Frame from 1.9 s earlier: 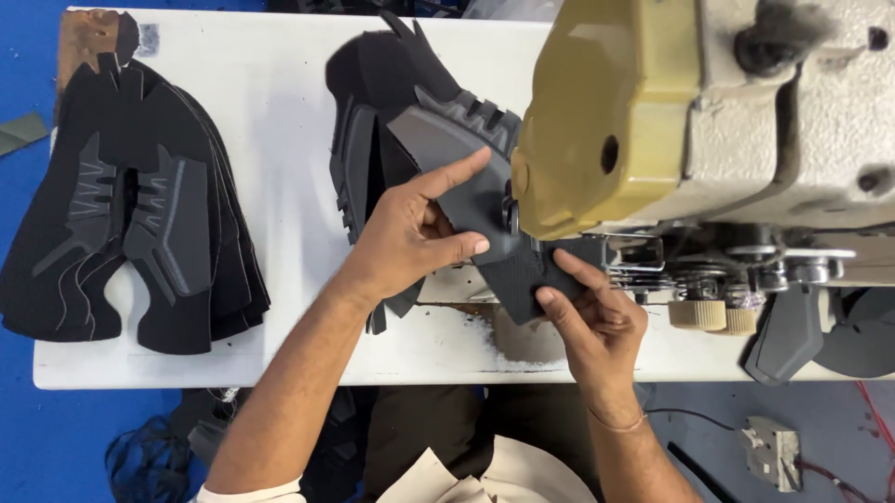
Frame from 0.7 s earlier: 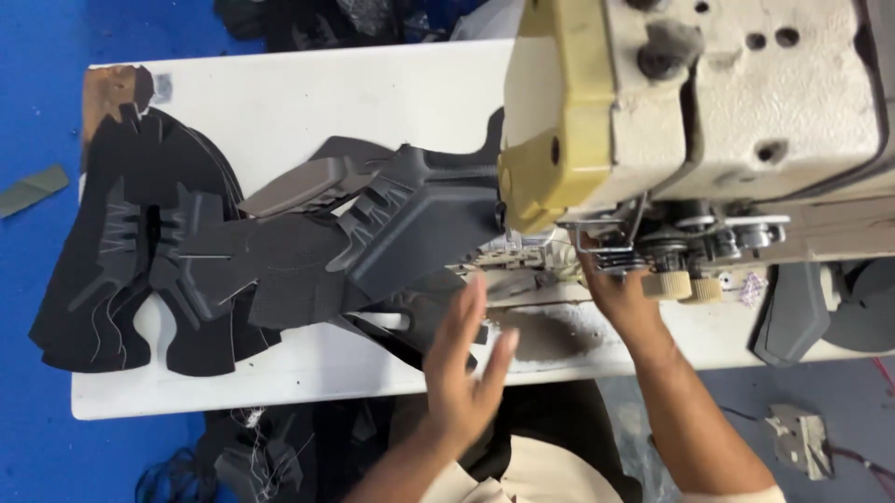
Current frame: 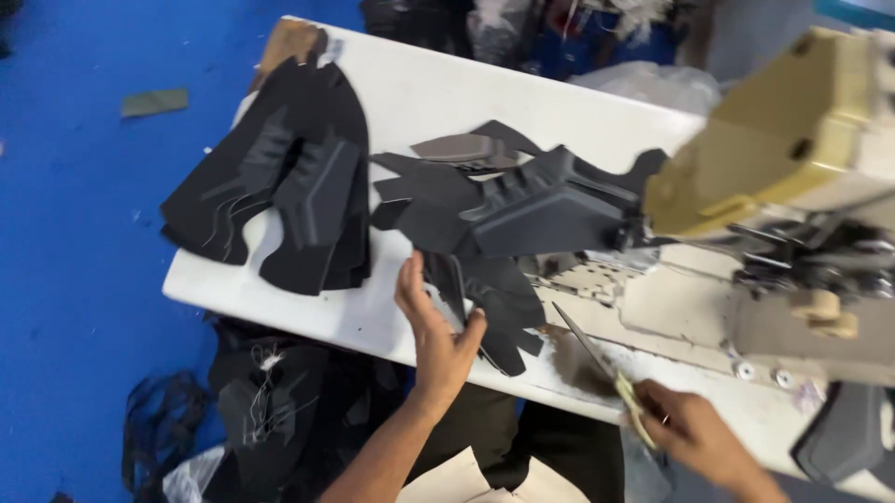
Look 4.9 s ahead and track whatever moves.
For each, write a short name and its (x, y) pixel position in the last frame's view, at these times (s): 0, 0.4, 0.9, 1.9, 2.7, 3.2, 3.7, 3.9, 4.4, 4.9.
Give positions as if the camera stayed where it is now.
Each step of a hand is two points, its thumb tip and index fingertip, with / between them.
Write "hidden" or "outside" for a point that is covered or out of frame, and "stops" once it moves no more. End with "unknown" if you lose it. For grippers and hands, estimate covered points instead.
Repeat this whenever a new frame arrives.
black shoe upper with grey panels: (489, 300) (481, 307) (431, 151) (454, 115) stops
black shoe upper with grey panels: (287, 175) (287, 175) (287, 175) (263, 170) (418, 400) (502, 362) (503, 359) (506, 359) (507, 363) (517, 363)
grey overlay panel: (843, 433) (843, 433) (843, 433) (843, 433) (640, 389) (527, 365) (450, 376) (451, 372) (444, 371) (462, 371)
scissors with pale green handles: (615, 380) (514, 315) (534, 327) (608, 305) stops
left hand: (474, 310)/(408, 256) (480, 316)/(416, 261) (412, 194)/(405, 167) (250, 178)/(246, 171) (359, 425)/(373, 405) (423, 381)/(448, 388) (441, 407)/(451, 380) (448, 408)/(452, 377) (445, 408)/(449, 377) (459, 414)/(461, 383)
right hand: (627, 411)/(628, 395) (532, 366)/(555, 327) (558, 365)/(566, 339) (771, 388)/(789, 373) unknown

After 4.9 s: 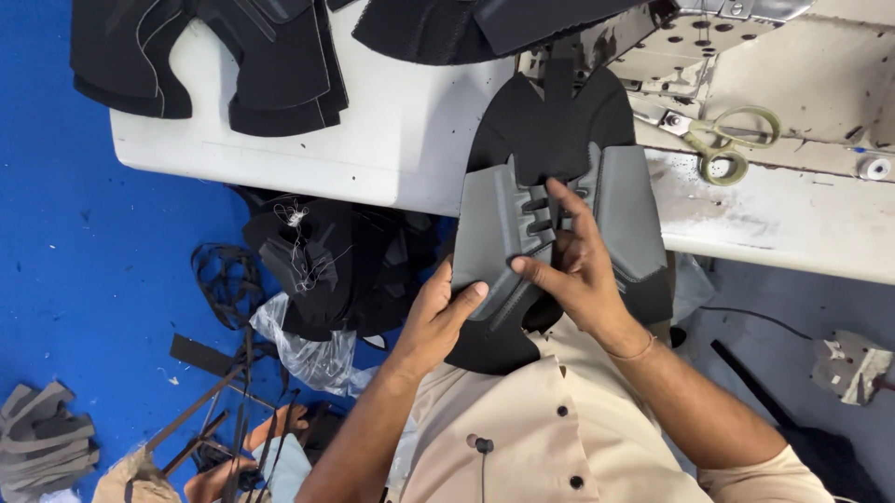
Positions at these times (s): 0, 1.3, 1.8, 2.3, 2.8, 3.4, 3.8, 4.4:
black shoe upper with grey panels: (555, 224) (550, 219) (551, 219) (583, 220) (619, 216) (673, 104) (687, 91) (683, 96)
grey overlay panel: (488, 235) (489, 240) (478, 237) (519, 253) (542, 247) (555, 133) (573, 110) (621, 113)
left hand: (484, 285)/(486, 250) (486, 287)/(490, 259) (483, 284)/(484, 247) (501, 302)/(498, 250) (560, 251)/(582, 207) (593, 121)/(663, 60) (612, 92)/(675, 22) (652, 88)/(670, 54)
right hand: (515, 266)/(547, 183) (518, 266)/(543, 206) (511, 266)/(537, 200) (548, 292)/(589, 228) (567, 295)/(623, 239) (571, 195)/(639, 139) (597, 167)/(679, 111) (666, 146)/(760, 61)

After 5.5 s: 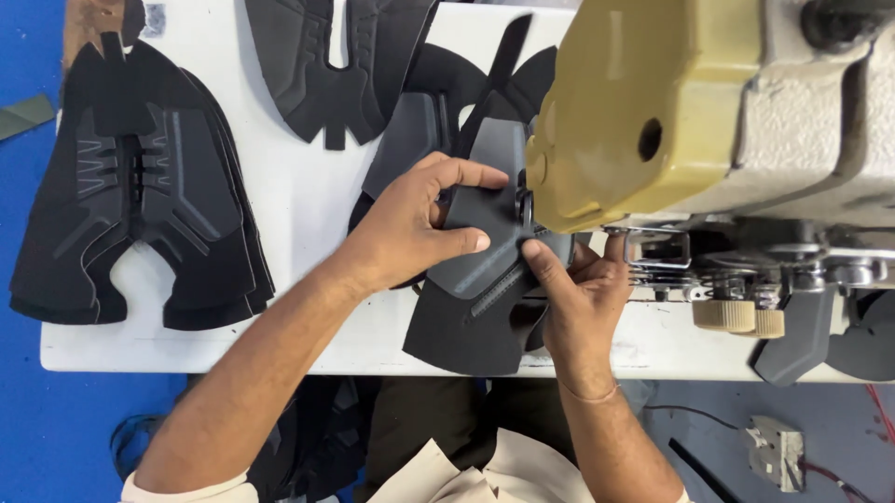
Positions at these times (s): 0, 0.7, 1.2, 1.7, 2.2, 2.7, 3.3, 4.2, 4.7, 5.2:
black shoe upper with grey panels: (413, 154) (413, 154) (413, 154) (413, 154) (413, 154) (413, 154) (426, 268) (408, 82) (382, 59) (382, 59)
black shoe upper with grey panels: (496, 231) (513, 218) (509, 202) (505, 168) (410, 184) (417, 183) stops
grey overlay panel: (482, 207) (491, 205) (490, 202) (490, 161) (430, 211) (452, 198) stops
black shoe upper with grey panels: (136, 189) (136, 189) (136, 189) (136, 189) (136, 189) (136, 189) (136, 189) (136, 189) (174, 168) (272, 305)
scissors with pale green handles: (571, 295) (571, 295) (571, 295) (571, 295) (571, 295) (562, 284) (578, 370) (481, 318) (576, 276) (574, 277)
left hand: (482, 246)/(498, 187) (494, 242)/(497, 187) (496, 266)/(507, 178) (507, 224)/(503, 132) (487, 243)/(459, 196) (490, 311)/(458, 288) (440, 248)/(369, 217) (329, 136)/(285, 94) (157, 179)/(85, 154) (214, 257)/(206, 219)
right hand: (530, 249)/(581, 201) (552, 305)/(573, 269) (560, 330)/(572, 296) (578, 274)/(599, 246) (612, 217)/(626, 197) (610, 295)/(608, 270) (583, 407)/(599, 371) (529, 349)/(528, 319) (619, 297)/(623, 269) (834, 348)/outside

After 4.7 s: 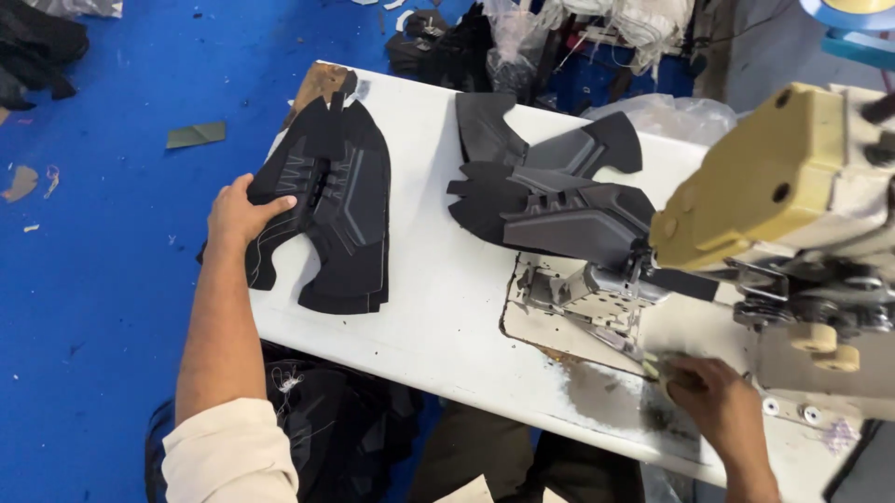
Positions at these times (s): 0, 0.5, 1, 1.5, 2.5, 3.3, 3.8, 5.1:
black shoe upper with grey panels: (316, 196) (357, 321) (510, 417) (543, 401) (525, 395) (530, 396) (559, 415) (560, 412)
grey overlay panel: (861, 472) (861, 472) outside (510, 419) (465, 409) (477, 414) (501, 430) (497, 411)
left hand: (295, 201)/(247, 172) (323, 271)/(326, 239) (442, 427)/(448, 407) (442, 425)/(471, 413) (463, 439)/(469, 407) (471, 445)/(477, 414) (513, 428)/(525, 397) (509, 410)/(514, 373)
right hand: (670, 384)/(676, 359) (884, 479)/outside outside (538, 438)/(542, 434) (630, 413)/(626, 403) (502, 442)/(522, 369) (527, 465)/(550, 407) (524, 438)/(540, 424)

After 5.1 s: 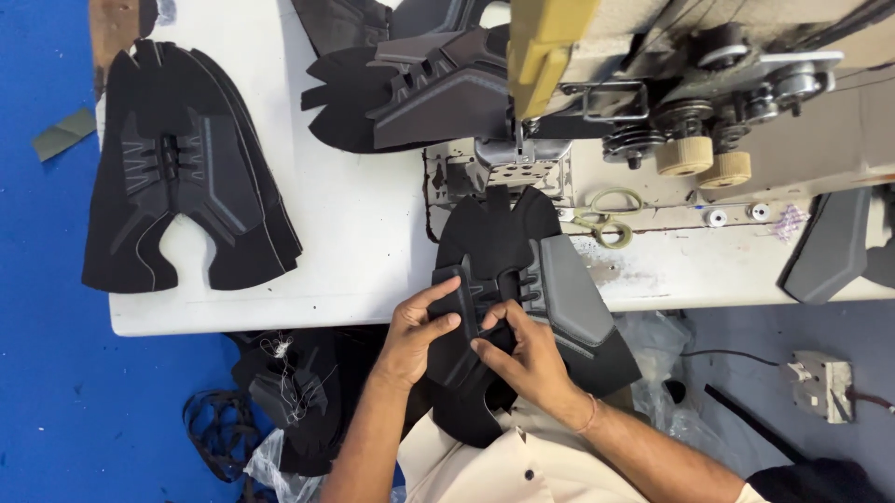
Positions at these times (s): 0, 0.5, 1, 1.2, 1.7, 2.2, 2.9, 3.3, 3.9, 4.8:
black shoe upper with grey panels: (510, 307) (513, 308) (512, 311) (508, 309) (495, 306) (492, 303) (492, 305) (493, 304) (493, 307) (487, 314)
grey overlay panel: (450, 324) (453, 327) (454, 340) (447, 333) (435, 325) (434, 324) (433, 324) (432, 325) (433, 326) (423, 329)
left hand: (460, 321)/(459, 281) (464, 325)/(463, 286) (462, 342)/(461, 305) (459, 337)/(455, 296) (445, 321)/(443, 286) (444, 321)/(442, 286) stops
right hand: (477, 345)/(491, 326) (483, 350)/(497, 333) (485, 369)/(500, 352) (481, 360)/(495, 332) (462, 342)/(477, 286) (461, 342)/(476, 284) (461, 343)/(476, 285) (461, 343)/(476, 285) (463, 342)/(512, 270) (519, 292)/(545, 251)

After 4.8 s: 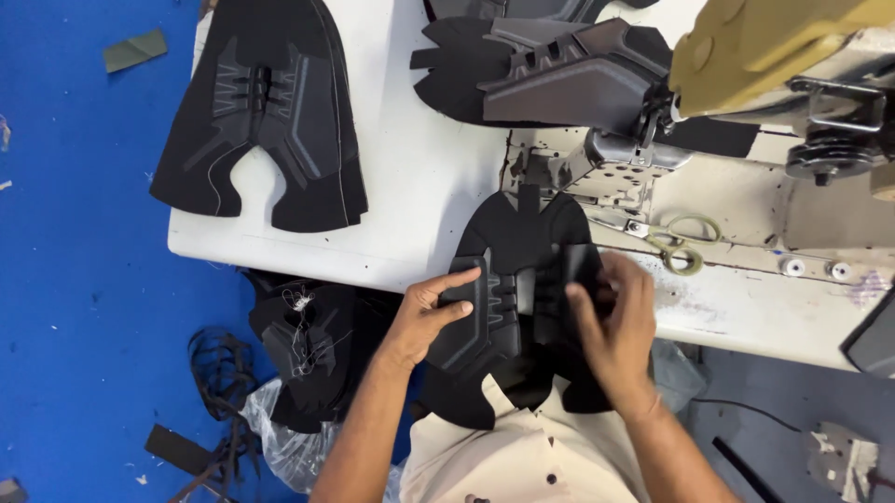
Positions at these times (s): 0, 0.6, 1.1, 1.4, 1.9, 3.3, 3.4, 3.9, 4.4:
black shoe upper with grey panels: (526, 307) (507, 315) (506, 348) (521, 354) (536, 365) (525, 325) stops
grey overlay panel: (457, 312) (426, 329) (414, 377) (434, 383) (459, 406) (451, 339) (449, 337) (455, 335) (455, 330)
left hand: (474, 311)/(479, 273) (441, 333)/(448, 290) (425, 380)/(432, 336) (440, 390)/(443, 343) (462, 411)/(464, 365) (465, 341)/(475, 297) (466, 339)/(474, 295) (471, 335)/(477, 294) (469, 330)/(474, 290)
right hand: (564, 291)/(598, 254) (571, 288)/(601, 237) (584, 319)/(601, 239) (590, 324)/(582, 248) (606, 332)/(585, 256) (598, 283)/(619, 257) (601, 298)/(619, 280) (514, 372)/(529, 318) (502, 362)/(526, 299)

